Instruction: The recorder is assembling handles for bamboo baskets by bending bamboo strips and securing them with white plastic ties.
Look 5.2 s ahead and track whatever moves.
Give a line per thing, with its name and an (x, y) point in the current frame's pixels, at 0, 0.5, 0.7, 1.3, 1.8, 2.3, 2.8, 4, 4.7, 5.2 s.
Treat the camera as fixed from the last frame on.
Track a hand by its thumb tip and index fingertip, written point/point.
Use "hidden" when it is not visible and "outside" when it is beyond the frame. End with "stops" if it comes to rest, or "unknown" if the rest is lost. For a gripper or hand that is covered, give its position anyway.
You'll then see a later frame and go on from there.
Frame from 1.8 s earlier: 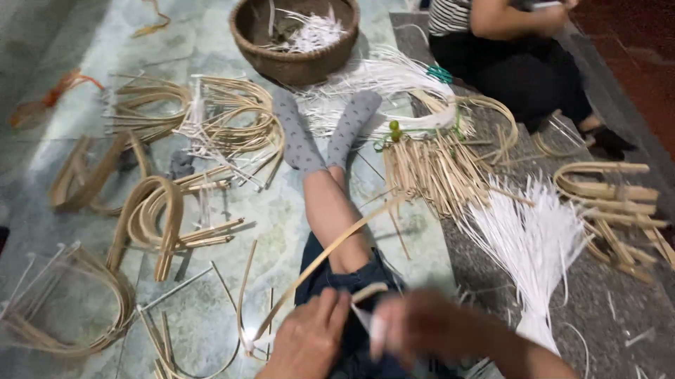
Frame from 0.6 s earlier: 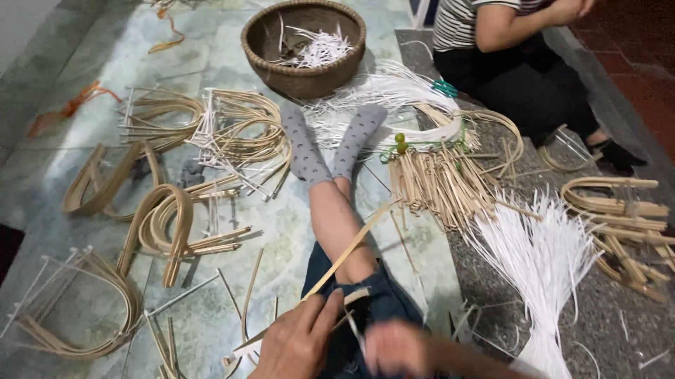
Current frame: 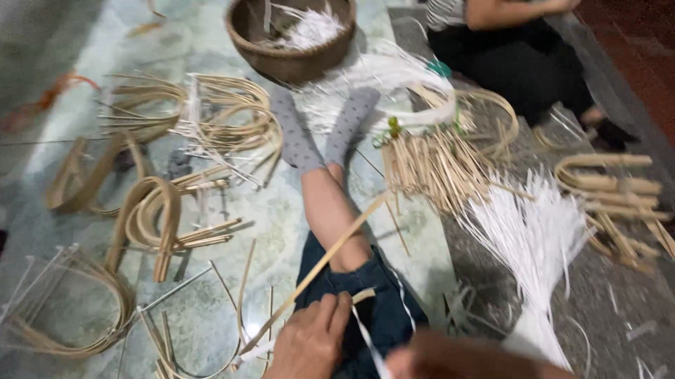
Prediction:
bent bamboo handle strip: (304, 284) (314, 280) (312, 286) (299, 291) (291, 287) (289, 289) (297, 294) (326, 287) (330, 314) (353, 306)
white plastic tie: (368, 339) (367, 310) (359, 305) (364, 340) (368, 322) (362, 332) (355, 345) (410, 322) (438, 319) (411, 344)
left hand: (337, 327)/(344, 297) (337, 314)/(339, 298) (338, 319)/(339, 296) (335, 330)/(344, 301) (342, 333)/(348, 307) (342, 328)/(347, 304) (348, 316)/(350, 302) (379, 308)/(388, 311) (374, 218)/(368, 194) (372, 300)/(382, 288)
right hand: (393, 310)/(393, 322) (387, 315)/(375, 307) (363, 330)/(349, 317) (380, 353)/(385, 358) (384, 327)/(380, 339) unknown

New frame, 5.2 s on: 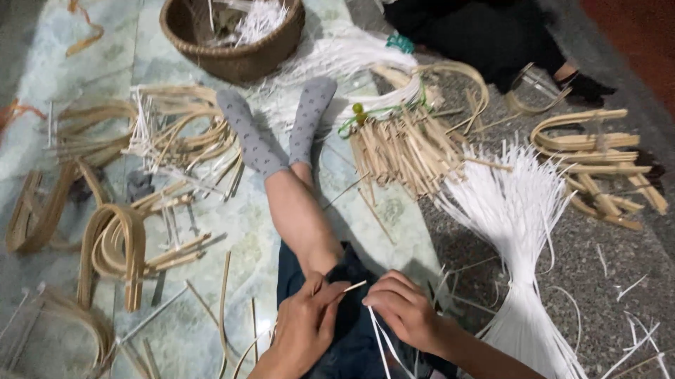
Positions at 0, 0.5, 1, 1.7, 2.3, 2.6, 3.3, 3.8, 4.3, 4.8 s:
bent bamboo handle strip: (316, 307) (266, 360) (279, 351) (280, 352) (281, 359) (281, 364) (279, 369) (277, 370) (268, 350) (265, 361)
white plastic tie: (380, 337) (360, 351) (364, 346) (363, 331) (368, 331) (377, 355) (370, 362) (367, 360) (356, 330) (354, 340)
left hand: (336, 298)/(346, 283) (322, 333)/(337, 316) (351, 328)/(360, 339) (372, 348)/(362, 327) (380, 362)/(368, 334) (357, 360)/(364, 336) (350, 360)/(363, 336) (351, 365)/(362, 336) (338, 324)/(351, 308) (354, 327)/(366, 315)
right hand: (374, 305)/(368, 299) (351, 313)/(346, 309) (344, 315)/(350, 314) (346, 308)/(351, 314) (361, 305)/(362, 309) (382, 330)/(387, 332) (376, 346)/(374, 333) (370, 334)/(372, 341) (391, 324)/(389, 334) (363, 320)/(360, 310)

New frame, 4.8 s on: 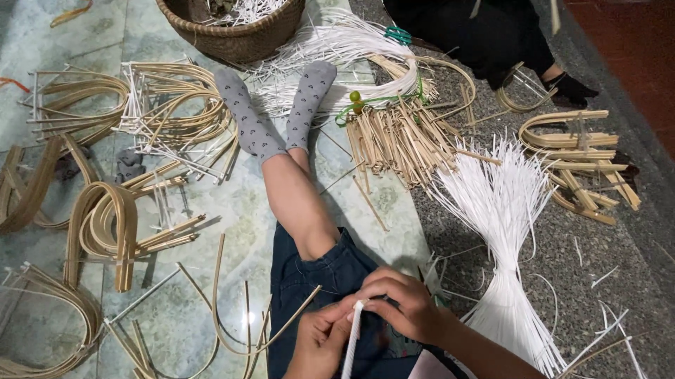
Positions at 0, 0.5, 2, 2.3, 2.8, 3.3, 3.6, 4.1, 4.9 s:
bent bamboo handle strip: (266, 345) (272, 344) (270, 345) (269, 345) (284, 326) (257, 351) (258, 354) (259, 354) (278, 340)
white plastic tie: (355, 326) (361, 330) (351, 329) (349, 329) (349, 279) (351, 289) (346, 271) (346, 276) (358, 263)
left hand: (355, 315)/(366, 303) (347, 313)/(360, 299) (343, 317)/(351, 300) (340, 314)/(349, 298) (284, 265)/(288, 253) (318, 277)/(324, 263) (322, 279)/(328, 265) (330, 283)/(337, 269) (354, 273)/(362, 262)
right hand: (366, 306)/(364, 296) (380, 331)/(377, 326) (361, 306)/(360, 303) (357, 305)/(356, 301) (510, 341)/(496, 344) (381, 273)/(377, 272) (366, 267)/(370, 264) (361, 275)/(362, 270) (428, 234)/(404, 221)

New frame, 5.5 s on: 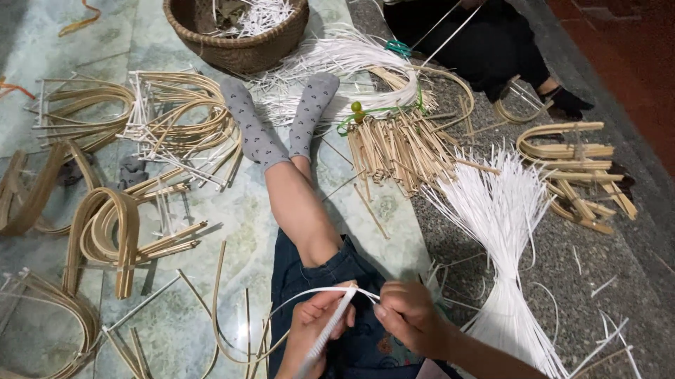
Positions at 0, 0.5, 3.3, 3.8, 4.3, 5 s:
bent bamboo handle strip: (270, 351) (278, 343) hidden hidden hidden (281, 275)
white plastic tie: (348, 293) (374, 336) hidden hidden hidden (321, 263)
green-handled scissors: hidden hidden (486, 293) (475, 293) (456, 280) (364, 287)
left hand: (340, 302)/(353, 288) (368, 346)/(379, 353) unknown
right hand: (379, 308)/(394, 320) (357, 331)/(352, 323) (498, 275)/(497, 280) (459, 296)/(454, 290) (437, 302)/(440, 286) (368, 307)/(364, 278)

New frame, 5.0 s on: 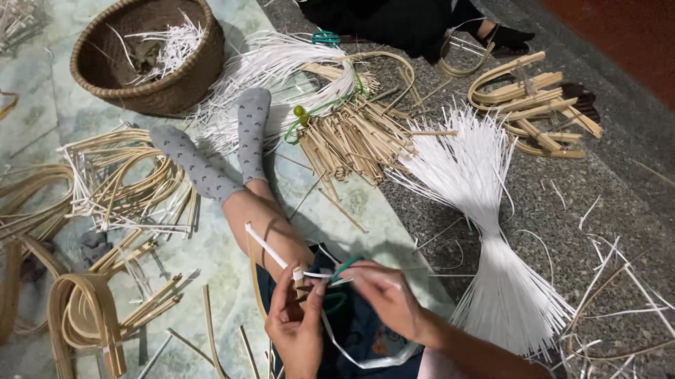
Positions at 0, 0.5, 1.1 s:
bent bamboo handle strip: (258, 295) (271, 281) (247, 285)
white plastic tie: (295, 272) (237, 270) (265, 283)
green-handled scissors: (333, 284) (296, 277) (308, 293)
left hand: (319, 288)/(296, 265) (264, 279)/(237, 260) (297, 303)/(275, 280)
right hand: (351, 300)/(341, 274) (496, 292)/(496, 289) (320, 323)/(312, 286)

